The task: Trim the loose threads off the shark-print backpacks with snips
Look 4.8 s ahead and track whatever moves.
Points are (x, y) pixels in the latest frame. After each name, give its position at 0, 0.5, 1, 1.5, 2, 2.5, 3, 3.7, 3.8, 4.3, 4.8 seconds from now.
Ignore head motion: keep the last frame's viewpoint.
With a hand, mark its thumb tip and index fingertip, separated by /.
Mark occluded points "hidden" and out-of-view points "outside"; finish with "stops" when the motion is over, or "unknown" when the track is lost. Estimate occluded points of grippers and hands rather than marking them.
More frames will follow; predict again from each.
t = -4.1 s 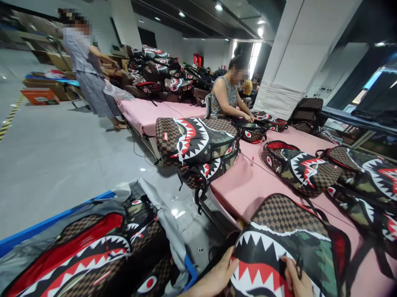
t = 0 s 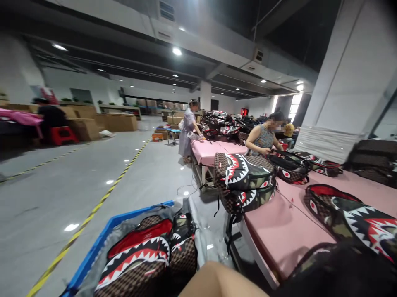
checkered and camo shark-print backpack: hidden (348, 287) outside outside outside outside outside outside outside outside outside

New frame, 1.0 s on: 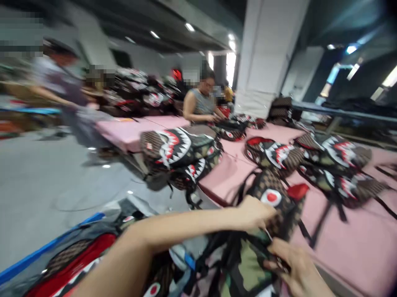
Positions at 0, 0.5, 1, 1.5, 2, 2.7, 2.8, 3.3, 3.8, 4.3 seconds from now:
checkered and camo shark-print backpack: (261, 243) (257, 249) (248, 245) (254, 240) (252, 237) (250, 237) (249, 237) (251, 238) (248, 240) (248, 240)
small black thread snips: (272, 240) (269, 246) (266, 253) (264, 260) (251, 259) (249, 258) (249, 258) hidden hidden hidden
left hand: (265, 232)/(267, 229) (240, 260)/(245, 259) (224, 266)/(233, 274) (237, 260)/(243, 268) (236, 255)/(237, 267) (235, 253)/(234, 262) (235, 253)/(234, 263) (234, 257)/(240, 262) unknown
right hand: (266, 264)/(268, 269) (274, 279)/(269, 283) (259, 295)/(253, 293) (262, 272)/(262, 255) (256, 259)/(257, 264) (260, 260)/(260, 266) (258, 259)/(259, 266) (260, 254)/(257, 254) (264, 273)/(260, 269) (257, 262)/(258, 265)

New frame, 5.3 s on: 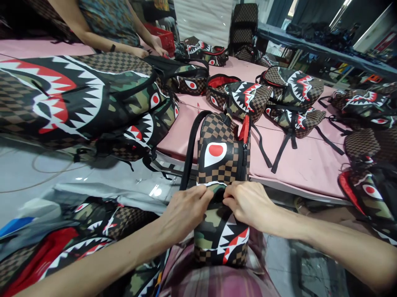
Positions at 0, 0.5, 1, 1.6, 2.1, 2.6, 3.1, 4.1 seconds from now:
checkered and camo shark-print backpack: (221, 190) (212, 189) (191, 190) (241, 189) (242, 195) (242, 199) (245, 199) (247, 188)
small black thread snips: hidden (245, 172) (254, 182) hidden hidden (258, 196) (263, 197) hidden
left hand: (196, 197)/(204, 200) (199, 177)/(179, 156) unknown
right hand: (228, 198)/(231, 203) (238, 171)/(234, 167) (250, 180)/(242, 178) (243, 231)/(227, 229) (264, 194)/(258, 190) (257, 201)/(261, 204) (260, 203)/(266, 206) (266, 224)/(259, 225)

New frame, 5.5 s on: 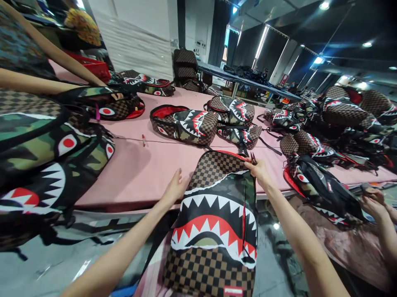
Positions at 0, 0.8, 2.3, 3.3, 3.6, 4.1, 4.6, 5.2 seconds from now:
checkered and camo shark-print backpack: (215, 223) (185, 216) (187, 199) stops
small black thread snips: (253, 159) (239, 152) (218, 167) (217, 168) (217, 168) (217, 169) (219, 169) (224, 150)
left hand: (188, 180)/(186, 173) (162, 171)/(157, 168) (158, 164)/(158, 164) (158, 164)/(158, 164) (158, 164)/(158, 165) (158, 164)/(158, 165) (159, 164)/(159, 165) (162, 168)/(157, 160)
right hand: (244, 164)/(243, 161) (227, 154)/(228, 154) (219, 168)/(218, 167) (218, 168)/(217, 168) (218, 169)/(216, 168) (218, 169)/(216, 168) (220, 169)/(218, 168) (220, 150)/(221, 150)

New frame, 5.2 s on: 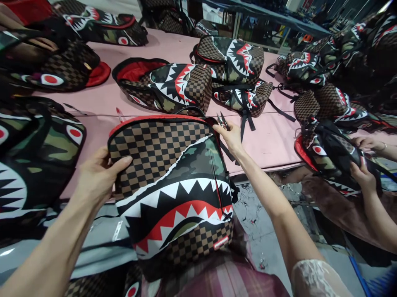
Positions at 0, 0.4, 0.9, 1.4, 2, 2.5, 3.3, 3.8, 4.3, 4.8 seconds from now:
checkered and camo shark-print backpack: (174, 194) (168, 207) (178, 204) (172, 207) (180, 193) (174, 187) (182, 182) (181, 184) (178, 185) (177, 184)
small black thread snips: (222, 122) (210, 126) (218, 257) (222, 251) (218, 237) (230, 136) (228, 133) (226, 132) (222, 147) (219, 133)
left hand: (133, 157)/(125, 145) (114, 185)/(111, 168) (108, 281)/(136, 263) (96, 247)/(111, 238) (211, 146)/(212, 146) (205, 140)/(202, 146) (217, 140)/(217, 140) (214, 140)/(211, 144) (211, 139)/(210, 142) (208, 136)/(207, 139)
right hand: (215, 124)/(218, 123) (205, 128)/(208, 130) (216, 262)/(213, 261) (213, 257)/(215, 259) (213, 248)/(214, 245) (223, 138)/(223, 138) (216, 136)/(220, 138) (216, 136)/(219, 140) (223, 150)/(224, 148) (222, 135)/(223, 132)

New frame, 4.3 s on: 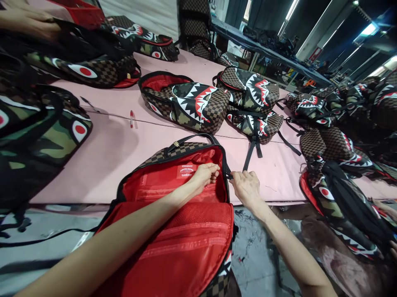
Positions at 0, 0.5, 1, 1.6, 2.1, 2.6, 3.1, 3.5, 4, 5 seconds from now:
checkered and camo shark-print backpack: (174, 216) (174, 216) (174, 216) (171, 216) (176, 211) (178, 208) (180, 207) stops
small black thread snips: (230, 177) (230, 161) (229, 158) (243, 153) (234, 154) (235, 154) (236, 156) (234, 158) stops
left hand: (221, 166)/(218, 170) (218, 163)/(216, 166) (216, 160)/(213, 163) (229, 195)/(234, 190) (220, 158)/(221, 159) (218, 158)/(217, 163) (223, 166)/(220, 168) (229, 166)/(223, 168) stops
right hand: (231, 180)/(232, 177) (232, 164)/(233, 160) (231, 162)/(232, 158) (237, 157)/(240, 153) (223, 158)/(228, 162) (225, 159)/(228, 161) (224, 159)/(227, 161) (230, 161)/(233, 155) (233, 161)/(234, 159) (233, 162)/(233, 158)

